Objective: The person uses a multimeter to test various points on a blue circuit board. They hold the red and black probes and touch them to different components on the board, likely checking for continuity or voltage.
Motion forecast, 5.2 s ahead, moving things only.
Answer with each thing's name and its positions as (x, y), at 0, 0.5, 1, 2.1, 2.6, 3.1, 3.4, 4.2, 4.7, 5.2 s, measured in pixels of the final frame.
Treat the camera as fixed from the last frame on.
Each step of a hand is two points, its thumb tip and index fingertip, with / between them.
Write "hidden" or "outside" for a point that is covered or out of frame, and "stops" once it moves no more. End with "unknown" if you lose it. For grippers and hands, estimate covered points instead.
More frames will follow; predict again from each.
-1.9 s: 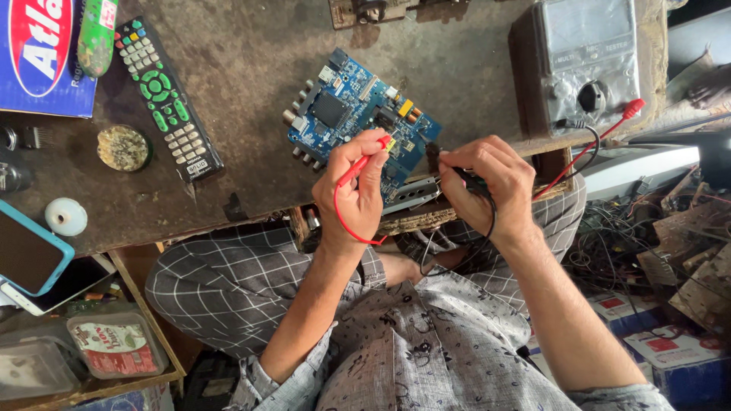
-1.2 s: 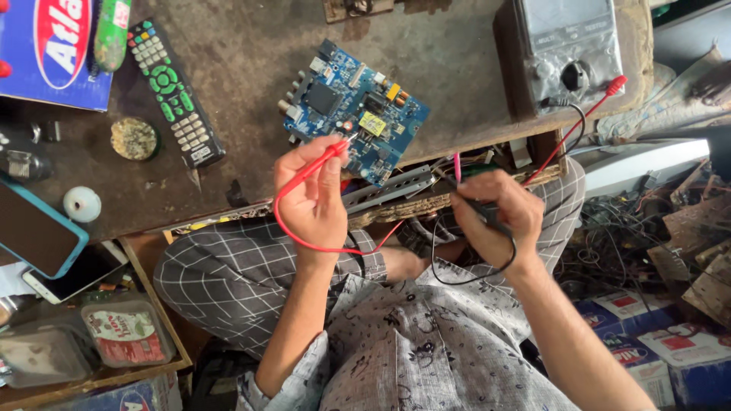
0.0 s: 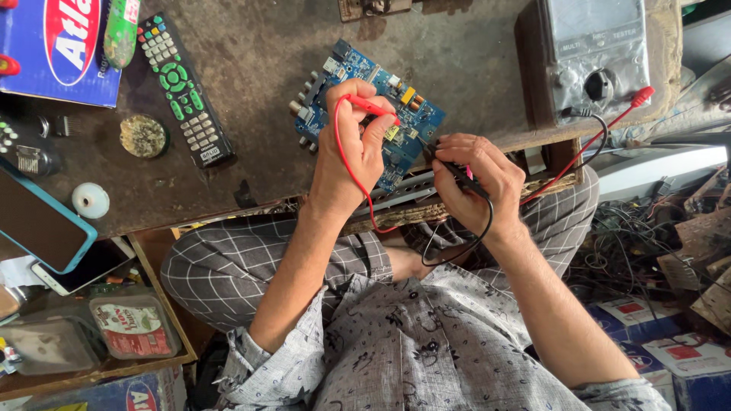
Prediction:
red multimeter probe: (371, 107) (371, 106) (366, 103) (328, 170) (359, 154) (366, 153) (367, 153) (364, 155) (452, 227) (535, 191)
black multimeter probe: (457, 172) (455, 172) (454, 167) (481, 130) (464, 153) (458, 172) (450, 173) (454, 175) (476, 206) (603, 246)
left hand: (389, 114)/(372, 99) (390, 114)/(369, 101) (386, 109)/(366, 99) (342, 166)/(332, 158) (371, 148)/(364, 140) (384, 148)/(372, 141) (385, 149)/(372, 142) (381, 150)/(370, 143) (442, 232)/(439, 221) (394, 153)/(372, 120)
right hand: (441, 160)/(444, 152) (435, 161)/(440, 153) (431, 165)/(434, 151) (440, 166)/(447, 148) (486, 160)/(461, 147) (438, 162)/(443, 153) (434, 165)/(440, 156) (437, 165)/(439, 162) (446, 231)/(453, 206) (565, 262)/(574, 230)

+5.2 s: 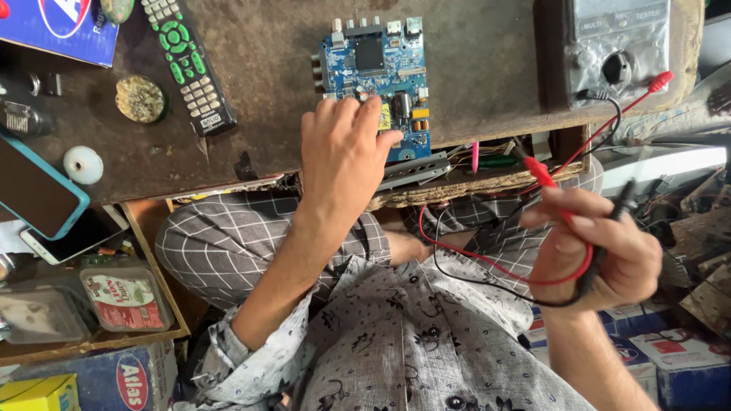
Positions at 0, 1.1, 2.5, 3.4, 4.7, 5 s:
blue circuit board: (376, 91) (439, 104) (469, 93) (501, 93) (396, 110) (396, 110)
red multimeter probe: (543, 177) hidden hidden hidden (366, 199) (385, 117)
black multimeter probe: (608, 234) hidden (554, 133) hidden (561, 194) (492, 200)
left hand: (399, 135)/(378, 100) (420, 128)/(429, 85) (460, 107)/(458, 84) (487, 128)/(484, 106) (394, 194)/(375, 180) (401, 120)/(395, 105)
right hand: (569, 249)/(578, 219) (456, 179)/(481, 124) (508, 152)/(537, 110) (560, 157)/(583, 106) (534, 216)/(529, 154) (482, 219)/(457, 173)

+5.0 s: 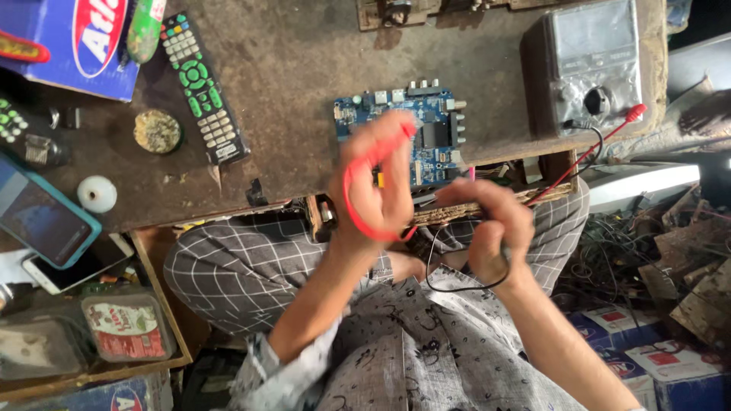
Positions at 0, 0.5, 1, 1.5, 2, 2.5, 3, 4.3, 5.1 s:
red multimeter probe: (388, 144) (409, 231) (346, 82) (376, 92) (381, 92) (387, 96) (387, 102) (388, 110) (393, 111)
black multimeter probe: (489, 219) (510, 207) (532, 194) (487, 188) (465, 163) (449, 155) (444, 155) stops
left hand: (403, 147)/(398, 133) (423, 227)/(419, 216) (364, 85)/(353, 70) (388, 96)/(383, 91) (389, 96)/(386, 83) (395, 100)/(391, 86) (395, 105)/(392, 88) (401, 108)/(393, 94) (406, 112)/(397, 93)
right hand: (481, 237)/(454, 194) (464, 315)/(458, 293) (548, 191)/(525, 175) (472, 180)/(480, 166) (449, 154)/(457, 138) (436, 143)/(441, 127) (430, 144)/(435, 128) stops

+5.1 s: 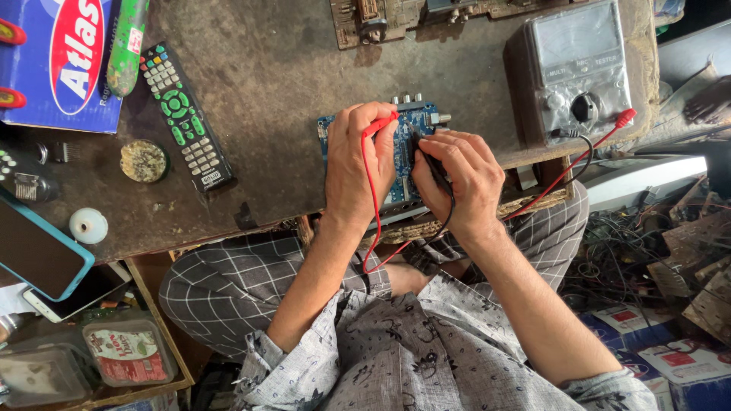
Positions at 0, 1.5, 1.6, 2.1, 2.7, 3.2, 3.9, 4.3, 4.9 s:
blue circuit board: (383, 156) (383, 156) (383, 156) (383, 156) (383, 156) (383, 156) (379, 159) (371, 151) (352, 156)
red multimeter probe: (382, 123) (386, 124) (385, 124) (388, 127) (387, 124) (380, 127) (352, 113) (383, 144) (415, 93)
black multimeter probe: (434, 166) (455, 148) (455, 147) (455, 141) (446, 153) (456, 161) (472, 160) (493, 163) (500, 160)
left hand: (395, 123)/(384, 106) (397, 124)/(389, 108) (398, 125)/(390, 108) (399, 125)/(391, 108) (399, 125)/(391, 108) (395, 130)/(389, 116) (367, 108)/(358, 97) (398, 139)/(391, 127) (433, 110)/(410, 85)
right hand: (419, 155)/(425, 144) (434, 141)/(440, 126) (433, 140)/(439, 125) (431, 142)/(433, 123) (427, 146)/(432, 134) (440, 145)/(447, 136) (452, 152)/(455, 140) (468, 155)/(475, 146) (478, 148)/(490, 142)

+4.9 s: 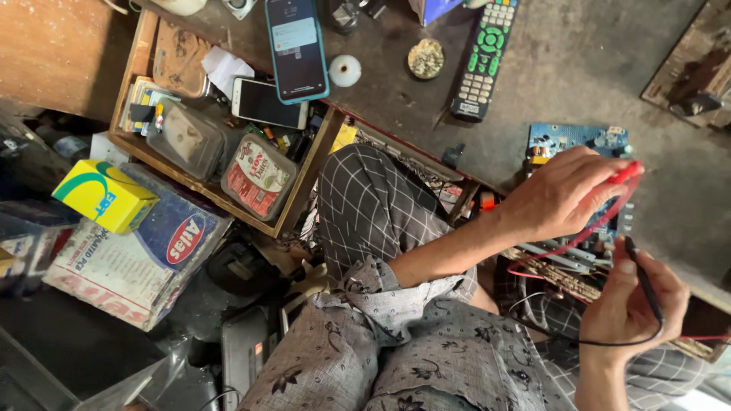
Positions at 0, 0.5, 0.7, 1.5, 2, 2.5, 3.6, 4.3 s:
red multimeter probe: (623, 175) (637, 184) (643, 191) (625, 210) (541, 192) (548, 202) stops
black multimeter probe: (644, 281) outside (730, 253) (714, 247) (586, 294) (569, 276) (572, 265) (577, 261)
left hand: (621, 198)/(629, 165) (638, 197)/(644, 176) (643, 206)/(649, 182) (635, 217)/(637, 196) (559, 196)/(558, 181) (559, 211)/(559, 196) stops
right hand: (633, 256)/(646, 260) outside/(708, 246) (714, 243)/(706, 241) (703, 224)/(724, 226) (579, 273)/(602, 273) (561, 259)/(577, 256) (562, 249)/(580, 242) (567, 248)/(582, 240)

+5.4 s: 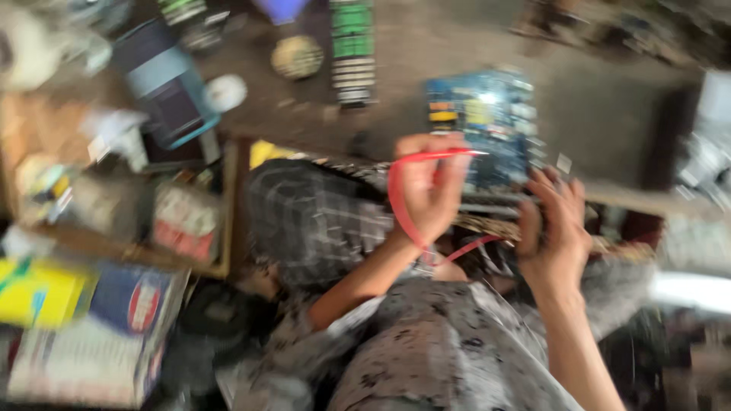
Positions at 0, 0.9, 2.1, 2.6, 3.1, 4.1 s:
red multimeter probe: (440, 154) (523, 254) (452, 272) (422, 267) (400, 260) (406, 235)
black multimeter probe: (563, 183) (536, 249) (520, 308) (535, 320) (493, 326) (543, 255)
left hand: (461, 157)/(446, 146) (510, 265)/(520, 245) (470, 280)/(475, 265) (442, 273)/(445, 266) (418, 268)/(420, 266) (429, 232)/(428, 220)
right hand: (530, 202)/(532, 185) (506, 261)/(510, 235) (503, 292)/(512, 279) (525, 317)/(516, 317) (478, 332)/(477, 336) (519, 230)/(538, 223)

